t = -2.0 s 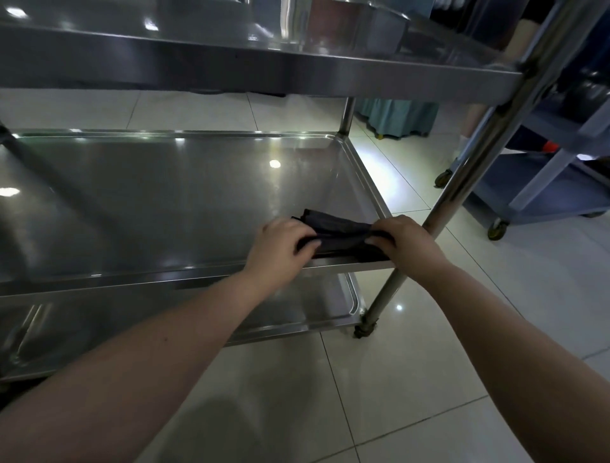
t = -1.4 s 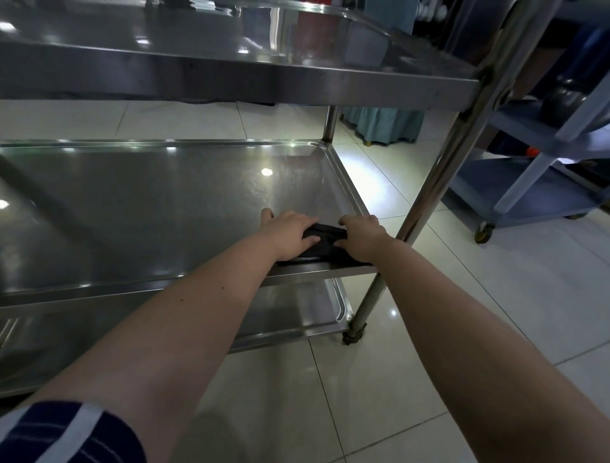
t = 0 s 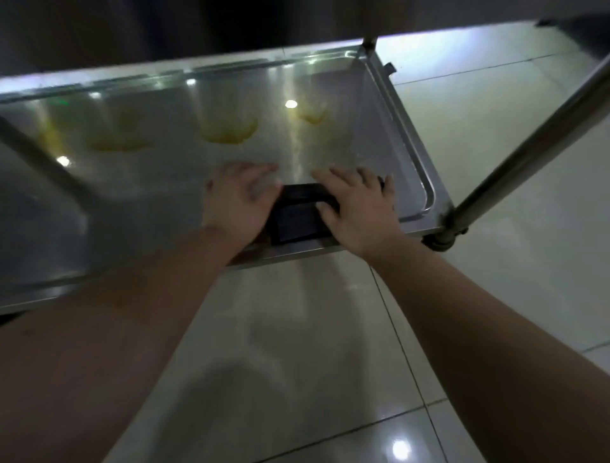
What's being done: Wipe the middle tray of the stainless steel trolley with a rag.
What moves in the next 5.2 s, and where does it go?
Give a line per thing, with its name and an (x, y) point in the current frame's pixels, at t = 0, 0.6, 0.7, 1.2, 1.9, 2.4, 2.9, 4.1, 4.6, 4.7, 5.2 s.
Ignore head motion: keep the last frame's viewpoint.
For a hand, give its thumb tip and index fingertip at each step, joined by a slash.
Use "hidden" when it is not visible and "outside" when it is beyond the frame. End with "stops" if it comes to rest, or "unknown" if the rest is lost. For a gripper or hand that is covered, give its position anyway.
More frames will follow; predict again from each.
dark folded rag: (303, 211) (309, 128) (303, 109) (306, 181) (326, 108) (368, 125) (291, 213) (231, 129) (234, 193) (236, 201) (222, 128)
left hand: (268, 180)/(265, 165) (235, 185)/(230, 157) (234, 184)/(228, 156) (233, 184)/(228, 156) (236, 184)/(227, 156) (235, 181)/(216, 154) (221, 182)/(215, 156) (162, 196)/(157, 169) stops
right hand: (317, 208)/(311, 176) (285, 131)/(284, 110) (279, 115)/(280, 96) (279, 179)/(272, 158) (304, 113)/(305, 95) (352, 141)/(348, 120) (270, 230)/(259, 203) (209, 135)/(206, 115) (213, 208)/(205, 182) (211, 214)/(207, 188) (192, 127)/(197, 111)

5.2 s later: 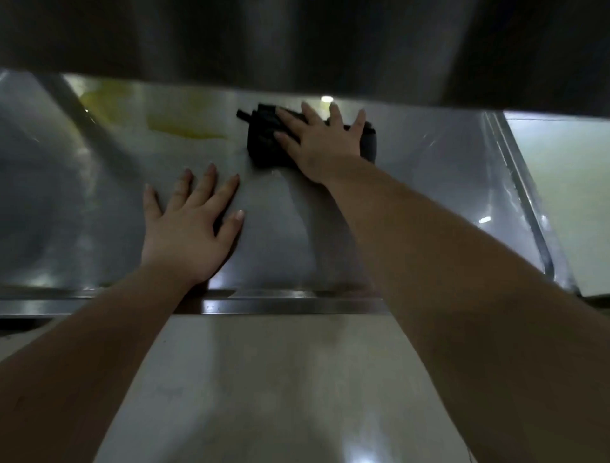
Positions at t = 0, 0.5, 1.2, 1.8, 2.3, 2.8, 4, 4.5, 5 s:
dark folded rag: (311, 138) (317, 251) (317, 254) (368, 251) (231, 254) (187, 214) (190, 151) (142, 220) (193, 135)
left hand: (238, 209)/(232, 171) (234, 204)/(233, 168) (237, 205)/(235, 169) (230, 195)/(235, 170) (279, 248)/(281, 210) (240, 220)/(236, 188) (235, 157)/(232, 127) (192, 235)/(192, 194) (239, 156)/(235, 127)
right hand: (279, 131)/(285, 111) (281, 262)/(277, 224) (282, 264)/(280, 220) (317, 249)/(324, 207) (298, 215)/(301, 189) (283, 233)/(289, 198) (251, 219)/(259, 183) stops

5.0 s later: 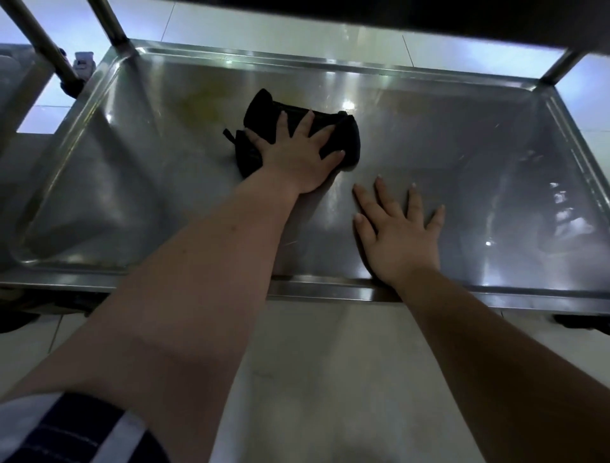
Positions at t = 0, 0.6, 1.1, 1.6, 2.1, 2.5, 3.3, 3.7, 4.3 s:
dark folded rag: (296, 136) (268, 215) (288, 193) (284, 188) (297, 147) (282, 177) (266, 229) (187, 238) (92, 243)
left hand: (341, 156)/(332, 129) (323, 222)/(314, 186) (352, 188)/(338, 161) (342, 161)/(326, 134) (352, 152)/(339, 118) (322, 195)/(325, 166) (340, 225)/(332, 188) (262, 223)/(254, 185) (161, 230)/(158, 190)
right hand: (361, 213)/(361, 181) (360, 216)/(361, 184) (361, 215)/(364, 184) (361, 217)/(362, 184) (360, 215)/(361, 182) (360, 214)/(361, 183) (360, 215)/(362, 185) (361, 217)/(361, 188) (259, 223)/(263, 188)

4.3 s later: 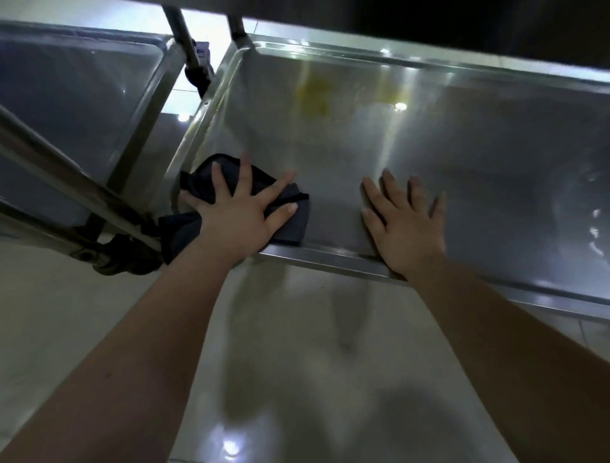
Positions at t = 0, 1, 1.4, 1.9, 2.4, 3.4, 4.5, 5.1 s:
dark folded rag: (236, 208) (269, 196) (283, 192) (280, 196) (271, 192) (303, 188) (237, 193) (230, 198)
left hand: (292, 204)/(287, 170) (331, 221)/(340, 189) (291, 209)/(288, 194) (246, 211)/(239, 189) (237, 196)/(232, 187) (317, 173)/(314, 158) (287, 173)/(263, 143) (277, 194)/(261, 153)
right hand: (367, 207)/(368, 176) (367, 204)/(370, 172) (368, 205)/(369, 173) (364, 200)/(357, 183) (309, 213)/(303, 194) (339, 183)/(336, 164) (334, 195)/(339, 165) (333, 196)/(337, 165)

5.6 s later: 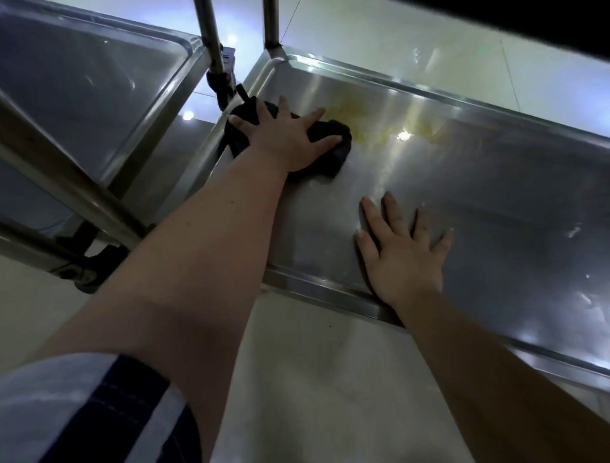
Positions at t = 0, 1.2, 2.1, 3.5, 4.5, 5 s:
dark folded rag: (288, 138) (359, 267) (374, 269) (395, 161) (289, 131) (308, 135)
left hand: (340, 139)/(322, 109) (415, 282)/(391, 231) (428, 288)/(425, 239) (442, 171)/(433, 145) (327, 134)/(316, 114) (344, 142)/(334, 121)
right hand: (363, 230)/(370, 196) (473, 252)/(475, 222) (440, 235)/(448, 205) (435, 241)/(443, 209) (409, 259)/(402, 219) (406, 258)/(398, 218)

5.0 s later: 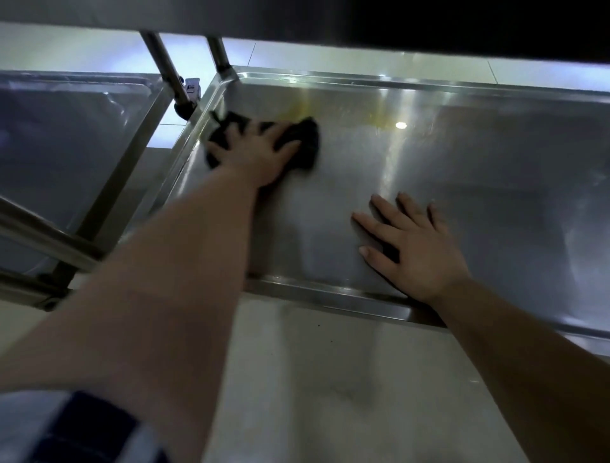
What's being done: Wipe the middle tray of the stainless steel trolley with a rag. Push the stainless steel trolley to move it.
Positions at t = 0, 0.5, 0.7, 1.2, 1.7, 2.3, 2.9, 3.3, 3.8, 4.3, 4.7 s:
dark folded rag: (263, 144) (255, 253) (257, 254) (491, 289) (521, 296) outside outside (558, 316) (586, 335) outside hidden
left hand: (297, 144)/(288, 127) (292, 260)/(284, 226) (291, 257)/(284, 226) (542, 301)/(520, 262) (446, 275)/(438, 250) (497, 292)/(487, 256) (493, 293)/(483, 256) (576, 311)/(552, 252) (594, 356)/(577, 288) outside unknown
right hand: (365, 245)/(356, 208) (364, 243)/(356, 210) (451, 243)/(438, 214) (576, 279)/(559, 245) (491, 294)/(476, 260) outside/(608, 261) outside (576, 301)/(563, 263) outside outside unknown

